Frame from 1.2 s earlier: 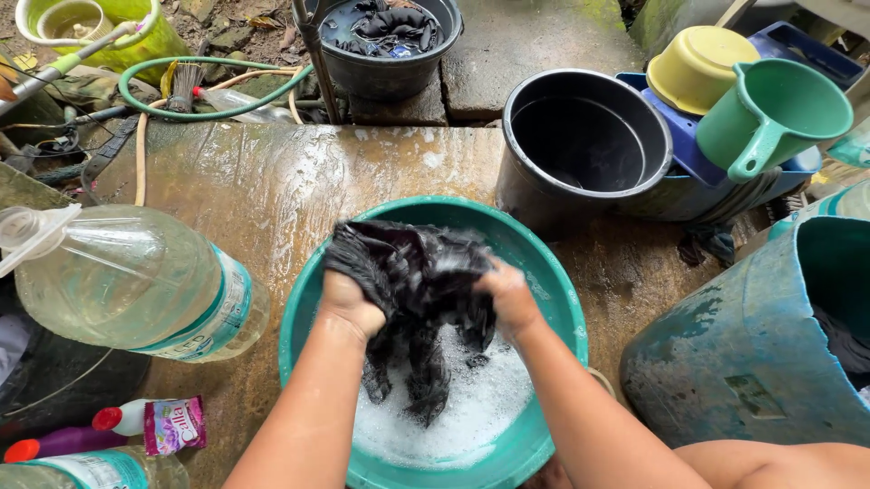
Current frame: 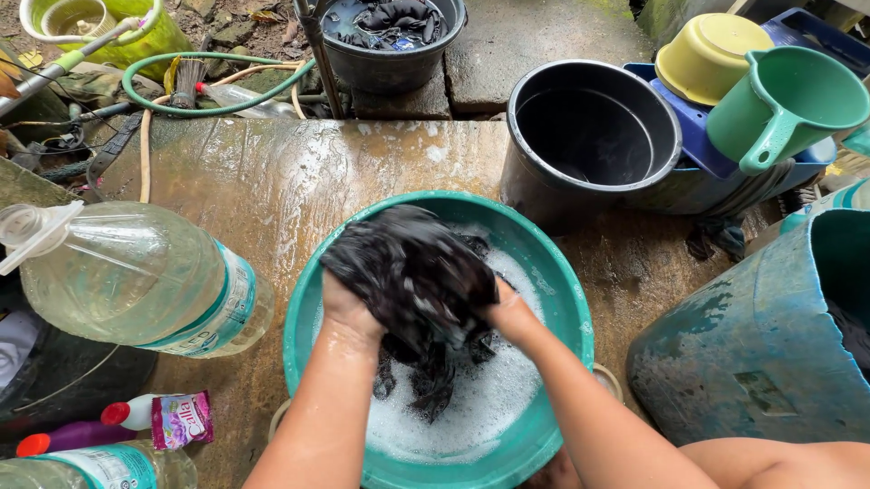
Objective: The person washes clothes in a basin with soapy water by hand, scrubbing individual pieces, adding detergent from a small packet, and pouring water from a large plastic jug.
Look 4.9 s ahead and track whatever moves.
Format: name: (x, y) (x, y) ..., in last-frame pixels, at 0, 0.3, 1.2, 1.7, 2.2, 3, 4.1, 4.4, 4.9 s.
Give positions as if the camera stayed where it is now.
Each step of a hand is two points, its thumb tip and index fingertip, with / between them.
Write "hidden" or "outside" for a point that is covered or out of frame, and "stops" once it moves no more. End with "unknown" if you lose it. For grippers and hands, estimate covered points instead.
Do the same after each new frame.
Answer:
wet black garment: (415, 288) (433, 300) (444, 327) (460, 341) (459, 367) (438, 370) (456, 373) (412, 343) (443, 296)
left hand: (358, 223)/(400, 224) (429, 260)/(451, 272) (473, 439)/(464, 416) (437, 369)/(420, 317) (406, 388)/(412, 370) (390, 352)/(394, 349) (418, 370)/(417, 365) (389, 286)/(371, 272) (418, 260)/(420, 254)
right hand: (471, 302)/(469, 289) (395, 287)/(417, 292) (467, 385)/(431, 338) (484, 415)/(461, 371) (437, 349)/(417, 310) (428, 342)/(430, 336) (485, 328)/(466, 297) (468, 364)/(452, 347) (475, 281)/(450, 259)

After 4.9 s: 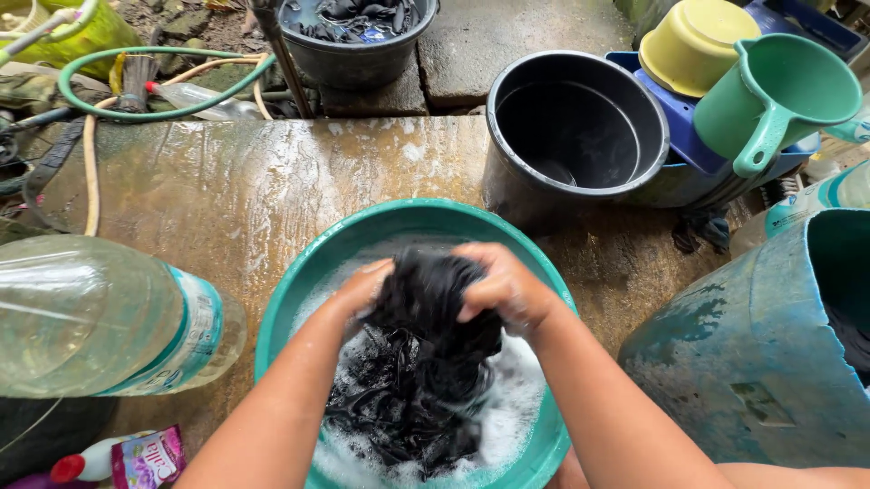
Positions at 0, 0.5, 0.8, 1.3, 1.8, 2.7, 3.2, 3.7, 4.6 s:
wet black garment: (432, 319) (471, 294) (448, 281) (422, 310) (430, 327) (479, 282) (497, 282) (493, 291) (224, 378)
left hand: (403, 276)/(406, 267) (433, 268)/(456, 273) (410, 247)/(388, 219) (420, 349)/(417, 294) (416, 427)/(444, 353) (438, 266)/(446, 264) (454, 254)/(434, 248) (462, 245)/(490, 256) (117, 394)/(138, 340)
right hand: (467, 314)/(439, 287) (521, 249)/(498, 239) (539, 273)/(549, 267) (492, 367)/(468, 325) (471, 419)/(462, 414) (553, 276)/(530, 245) (530, 267)/(514, 258) (535, 266)/(517, 246) (427, 332)/(415, 288)

